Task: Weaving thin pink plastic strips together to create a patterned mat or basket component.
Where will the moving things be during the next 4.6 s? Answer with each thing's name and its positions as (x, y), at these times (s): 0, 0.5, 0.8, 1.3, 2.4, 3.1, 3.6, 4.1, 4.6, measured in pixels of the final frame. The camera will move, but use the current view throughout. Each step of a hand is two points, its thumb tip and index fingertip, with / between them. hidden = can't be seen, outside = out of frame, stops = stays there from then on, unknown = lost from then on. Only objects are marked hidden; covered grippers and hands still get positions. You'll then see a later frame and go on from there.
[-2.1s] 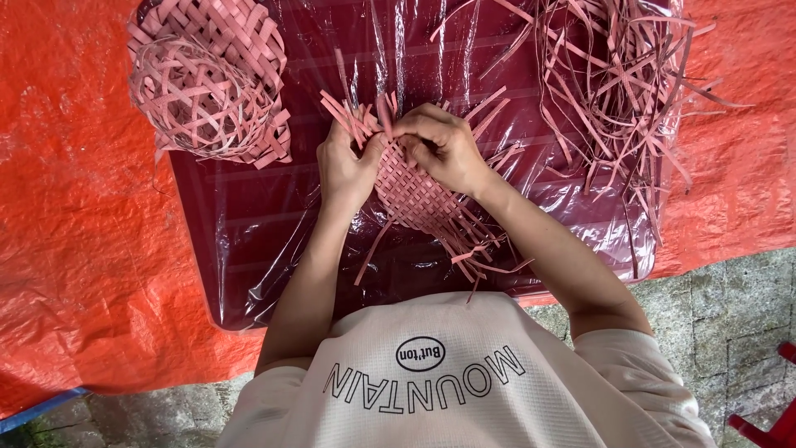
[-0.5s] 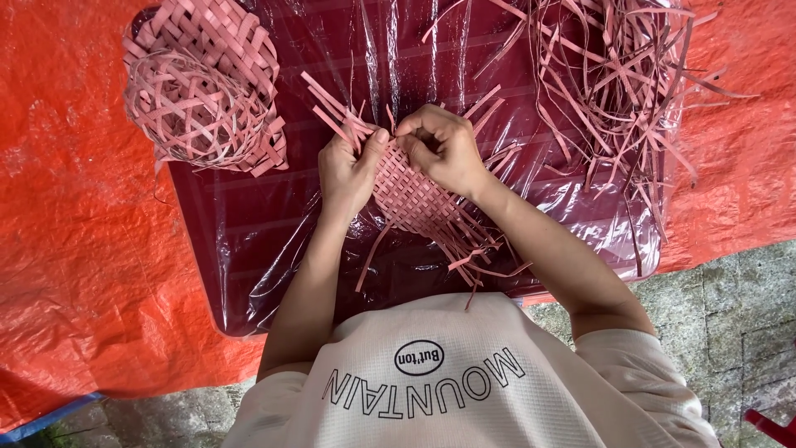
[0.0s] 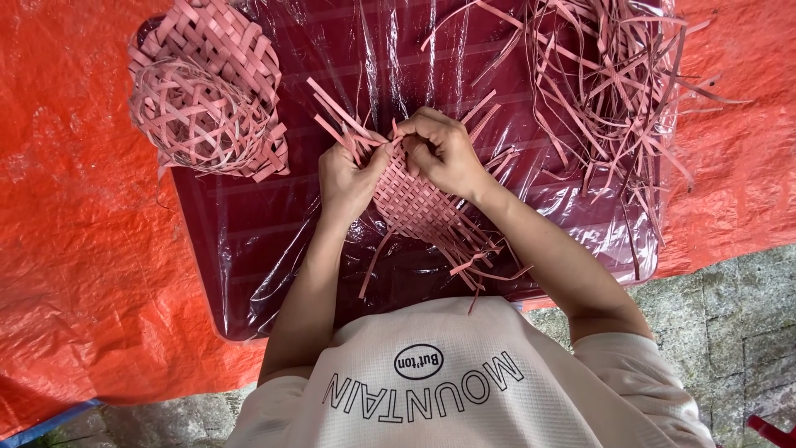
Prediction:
pink tightly woven mat with loose strip ends: (412, 199) (411, 198) (411, 201) (411, 202) (410, 209) (421, 194) (420, 175) (413, 181) (411, 183)
left hand: (389, 149)/(386, 148) (375, 156)/(374, 153) (376, 158)/(377, 155) (379, 167)/(381, 159) (383, 153)/(384, 148) (429, 138)/(423, 133) (397, 107)/(392, 75) (414, 126)/(421, 122) (412, 132)/(417, 125)
right hand: (407, 142)/(394, 139) (403, 152)/(405, 150) (397, 150)/(393, 151) (399, 151)/(391, 151) (428, 191)/(415, 181) (438, 136)/(438, 132) (470, 125)/(465, 126) (459, 138)/(451, 144) (453, 140)/(449, 146)

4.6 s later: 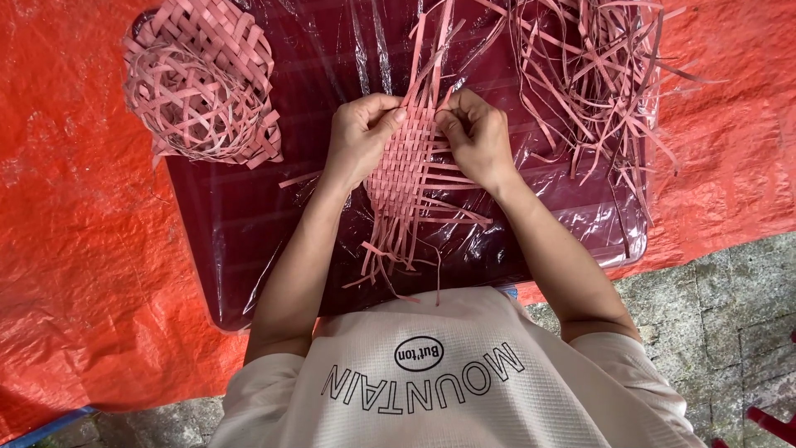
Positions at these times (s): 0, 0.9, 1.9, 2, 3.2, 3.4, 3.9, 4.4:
pink tightly woven mat with loose strip ends: (402, 163) (403, 148) (408, 144) (410, 144) (400, 162) (398, 162) (391, 172) (388, 168)
left hand: (401, 112)/(407, 106) (416, 181)/(404, 173) (430, 155)/(424, 143) (432, 153)/(424, 143) (405, 112)/(415, 110) (403, 111)/(406, 114) (421, 127)/(421, 121) (415, 123)/(412, 119)
right hand: (442, 120)/(438, 125) (450, 118)/(445, 116) (445, 117)/(440, 116) (445, 116)/(442, 116) (446, 131)/(445, 132) (442, 131)/(440, 134) (433, 132)/(435, 135) (425, 128)/(427, 126)

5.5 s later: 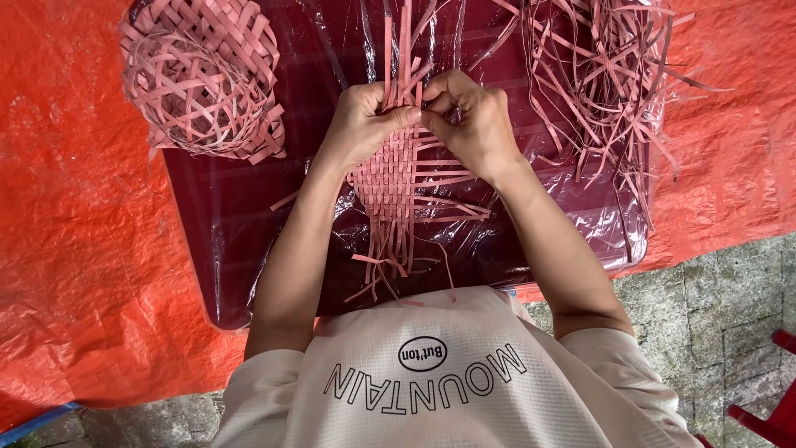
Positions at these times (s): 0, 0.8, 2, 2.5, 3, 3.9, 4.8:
pink tightly woven mat with loose strip ends: (388, 165) (390, 152) (393, 151) (394, 151) (376, 122) (393, 139) (360, 118)
left hand: (420, 112)/(418, 107) (415, 93)/(408, 94) (372, 90)/(380, 91) (391, 98)/(379, 117) (336, 76)/(329, 99) (362, 93)/(357, 112) (303, 87)/(291, 84)
right hand: (426, 112)/(429, 102) (427, 100)/(428, 83) (429, 89)/(420, 97) (419, 82)/(414, 88) (501, 126)/(485, 98) (439, 105)/(422, 91) (532, 134)/(524, 135)

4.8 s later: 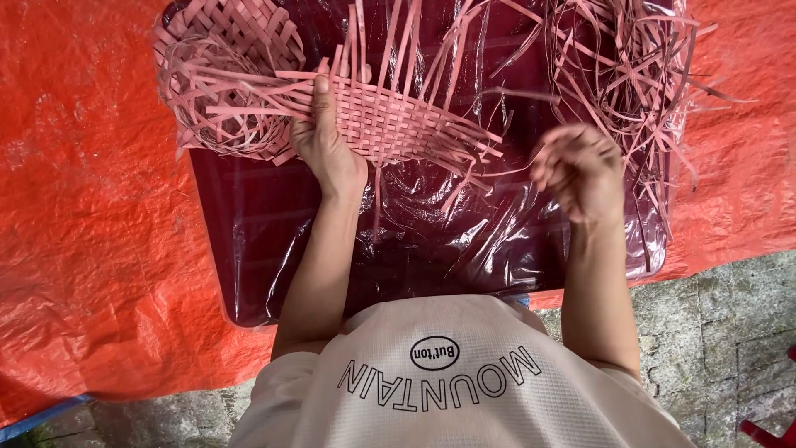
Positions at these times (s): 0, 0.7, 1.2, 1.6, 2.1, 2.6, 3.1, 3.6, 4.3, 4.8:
pink tightly woven mat with loose strip ends: (384, 123) (396, 128) (394, 123) (398, 116) (417, 135) (444, 156) (450, 155) (444, 145) (453, 142) (453, 143)
left hand: (331, 93)/(319, 90) (347, 101)/(341, 92) (345, 102)/(333, 89) (343, 102)/(333, 87) (359, 109)/(359, 88) (410, 110)/(402, 100) (419, 111)/(417, 98) (394, 111)/(401, 105) (396, 103)/(394, 131) (392, 104)/(389, 133)
right hand: (555, 143)/(548, 144) (457, 135)/(447, 134) (449, 133)/(441, 125) (443, 154)/(453, 168) (611, 62)/(619, 31) (417, 91)/(447, 79) (440, 83)/(449, 100) (444, 82)/(445, 88) (440, 82)/(443, 79) (436, 84)/(441, 80)

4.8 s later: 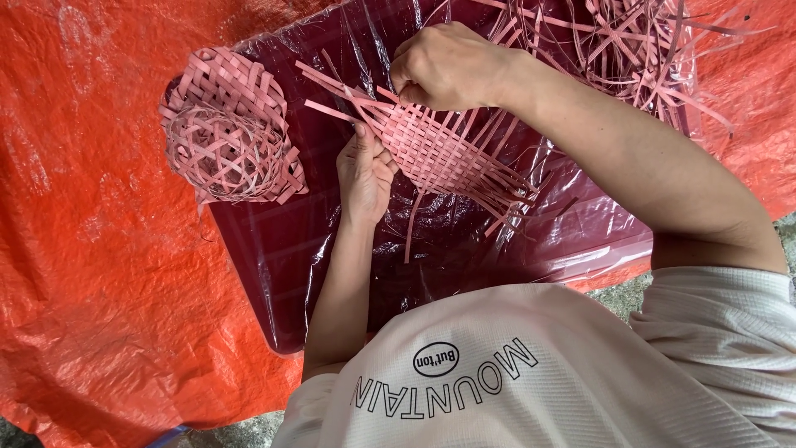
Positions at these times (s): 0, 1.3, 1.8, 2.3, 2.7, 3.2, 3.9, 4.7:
pink tightly woven mat with loose strip ends: (430, 152) (420, 168) stops
left hand: (361, 130)/(367, 156) (382, 129)/(377, 120) (376, 130)/(362, 172) (377, 128)/(373, 122) (376, 131)/(371, 126) (377, 130)/(373, 132) (381, 129)/(374, 118) (399, 133)/(391, 124)
right hand: (400, 100)/(405, 95) (375, 124)/(396, 111) (376, 130)/(395, 115) (386, 123)/(387, 120) (384, 127)/(399, 133) (391, 118)/(391, 128) (390, 111)/(395, 130) (382, 111)/(391, 129)

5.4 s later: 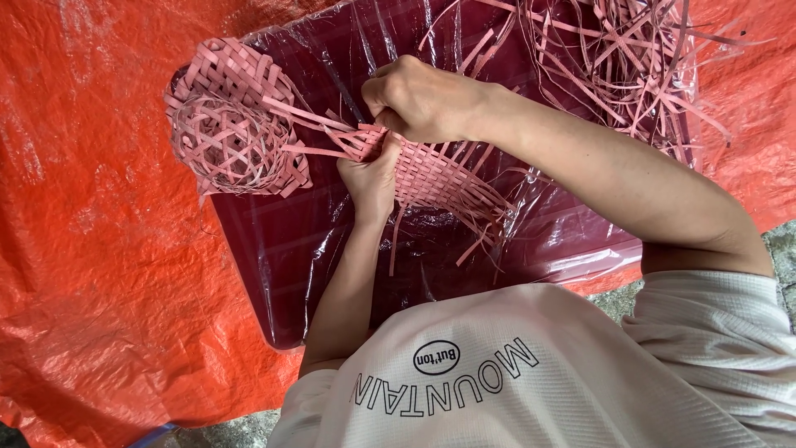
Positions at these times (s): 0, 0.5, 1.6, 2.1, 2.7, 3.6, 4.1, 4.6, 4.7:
pink tightly woven mat with loose strip ends: (418, 173) (419, 170) (417, 174) (427, 162) stops
left hand: (399, 131)/(386, 120) (389, 130)/(389, 159) (394, 130)/(392, 141) (385, 135)/(382, 128) (380, 138)/(376, 132) (382, 130)/(374, 135) (383, 130)/(379, 137) (378, 132)/(366, 130) (377, 132)/(369, 130)
right hand: (387, 111)/(395, 128) (388, 115)/(392, 123) (406, 122)/(386, 124) (410, 107)/(405, 112) (419, 112)/(406, 120) (411, 111)/(410, 114) stops

